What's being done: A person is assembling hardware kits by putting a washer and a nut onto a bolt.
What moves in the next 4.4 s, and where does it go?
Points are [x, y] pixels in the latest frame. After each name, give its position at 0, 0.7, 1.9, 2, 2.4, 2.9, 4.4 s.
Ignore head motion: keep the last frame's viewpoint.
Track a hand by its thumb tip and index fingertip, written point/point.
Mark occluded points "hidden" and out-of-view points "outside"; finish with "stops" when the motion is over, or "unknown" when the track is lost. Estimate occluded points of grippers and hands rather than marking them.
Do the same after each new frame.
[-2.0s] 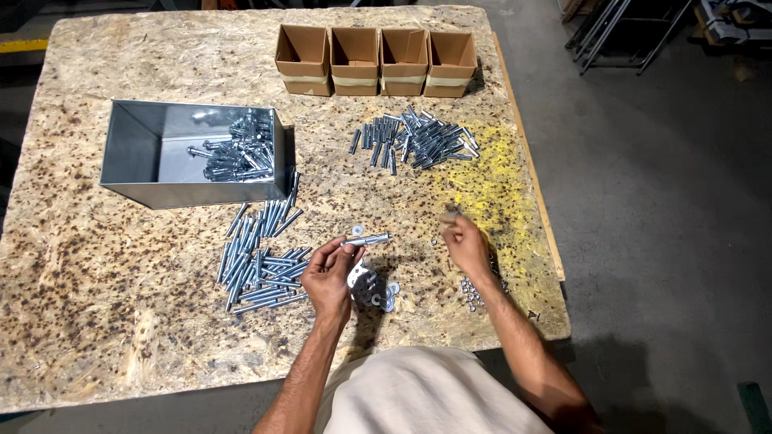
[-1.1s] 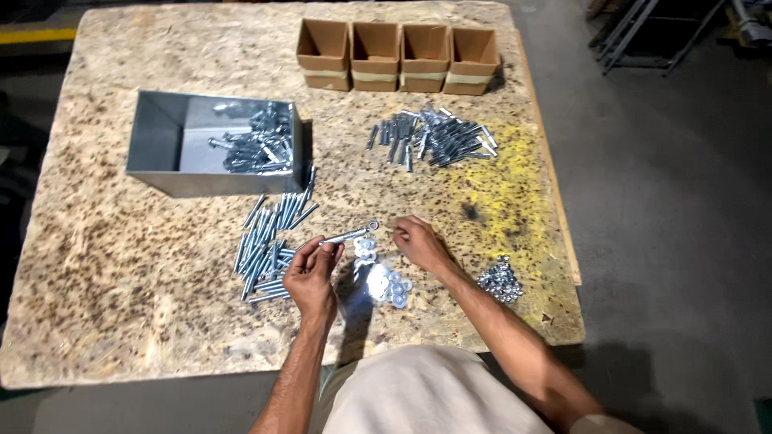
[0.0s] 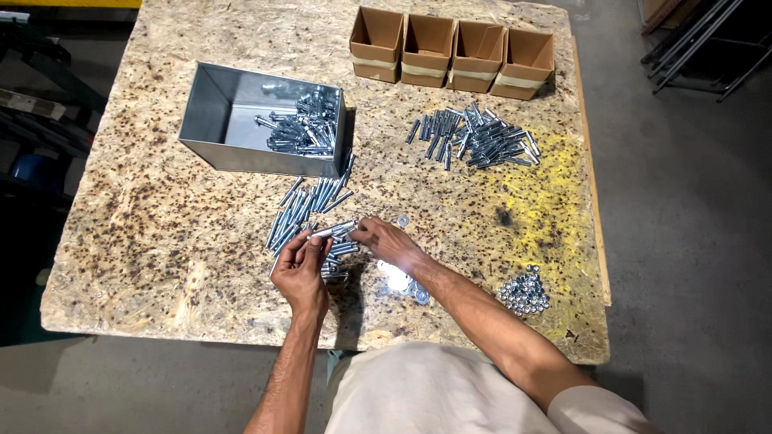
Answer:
steel bolt with sleeve: [333, 229] [387, 219] [453, 214] [452, 214] [456, 214] [458, 213] [402, 148]
small hex nut: hidden [428, 211] [479, 217] [477, 218] [480, 218] [483, 217] [423, 148]
left hand: [317, 238]/[307, 232] [365, 227]/[360, 221] [435, 216]/[428, 205] [437, 216]/[429, 205] [438, 214]/[431, 203] [438, 215]/[431, 204] [393, 149]/[384, 140]
right hand: [365, 242]/[357, 244] [433, 215]/[433, 203] [478, 223]/[482, 213] [481, 221]/[482, 216] [485, 229]/[481, 223] [486, 226]/[489, 211] [493, 222]/[489, 212]

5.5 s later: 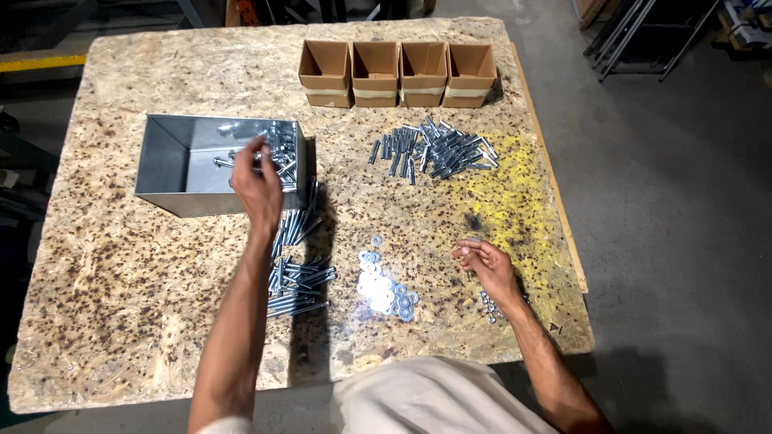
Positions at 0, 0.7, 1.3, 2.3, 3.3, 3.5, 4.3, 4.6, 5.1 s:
long steel bolt: hidden hidden hidden [398, 281] [390, 280] [391, 278] [388, 256] [393, 256] [410, 259]
metal anchor sleeve: hidden hidden hidden hidden hidden hidden [440, 249] [427, 257] [415, 259]
metal anchor sleeve: hidden hidden hidden hidden [474, 178] [472, 187] [504, 197] stops
left hand: [263, 149]/[264, 139] [308, 242]/[306, 237] [327, 244]/[323, 221] [397, 282]/[387, 257] [391, 280]/[380, 255] [392, 279]/[382, 255] [390, 258]/[369, 248] [391, 261]/[377, 242] [400, 266]/[394, 245]
right hand: [464, 249]/[460, 242] [451, 262]/[444, 255] [444, 271]/[439, 265] [452, 236]/[450, 232] [470, 194]/[477, 174] [474, 198]/[474, 187] [446, 256]/[442, 249] [431, 265]/[429, 256] [417, 267]/[414, 246]

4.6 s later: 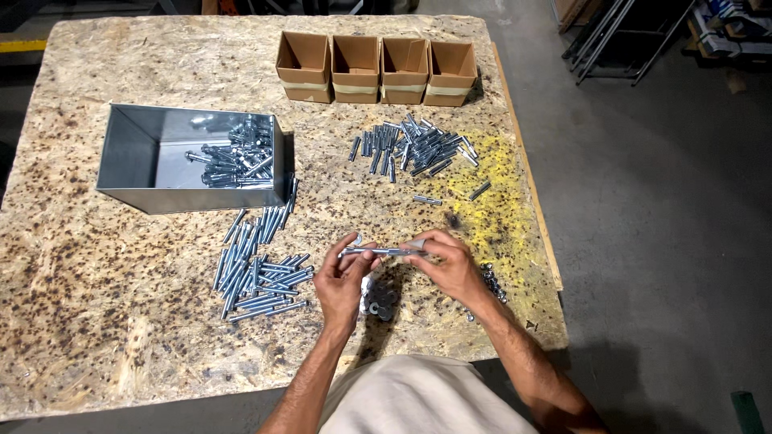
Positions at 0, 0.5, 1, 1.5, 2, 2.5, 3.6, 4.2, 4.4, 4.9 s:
long steel bolt: [370, 251] [389, 253] [364, 252] [356, 249] [361, 248] [374, 247] stops
metal anchor sleeve: [405, 252] [393, 253] [366, 252] [358, 249] [362, 248] [375, 247] stops
flat steel washer: hidden hidden hidden hidden [400, 258] [395, 243] [393, 241] stops
left hand: [369, 255]/[354, 237] [378, 261]/[372, 240] [346, 261]/[337, 238] [342, 256]/[334, 244] [349, 256]/[340, 244] [361, 257]/[354, 245] [358, 253]/[349, 242] stops
right hand: [409, 260]/[407, 250] [395, 262]/[392, 241] [453, 238]/[452, 225] [384, 307]/[389, 295] [402, 262]/[404, 256] [395, 254]/[401, 246] [472, 286]/[469, 280] [468, 287]/[466, 278] [469, 285]/[465, 277] [450, 265]/[447, 254]

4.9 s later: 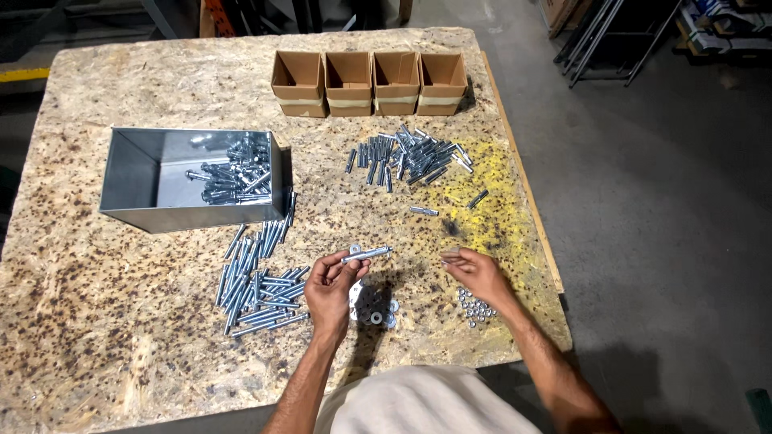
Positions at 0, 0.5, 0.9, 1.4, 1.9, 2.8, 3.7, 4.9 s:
long steel bolt: [367, 254] [373, 253] [372, 254] [375, 252] [373, 250] [374, 249] [312, 201] hidden
metal anchor sleeve: [368, 254] [374, 253] [374, 254] [376, 252] [374, 250] [375, 249] [313, 200] hidden
flat steel washer: [386, 250] [392, 249] [392, 250] [396, 249] [394, 247] [396, 247] [327, 198] hidden
small hex nut: [445, 264] [401, 249] [398, 250] [401, 248] [399, 247] [400, 247] [331, 198] hidden
left hand: [354, 263]/[345, 252] [358, 261]/[349, 250] [359, 261]/[351, 250] [361, 261]/[352, 247] [361, 260]/[352, 248] [362, 260]/[353, 247] [302, 202]/[301, 196] [231, 175]/[234, 180]
right hand: [450, 271]/[446, 260] [402, 261]/[404, 240] [399, 257]/[399, 240] [402, 259]/[403, 227] [403, 253]/[400, 252] [402, 259]/[402, 246] [397, 259]/[400, 236] [416, 266]/[415, 251]

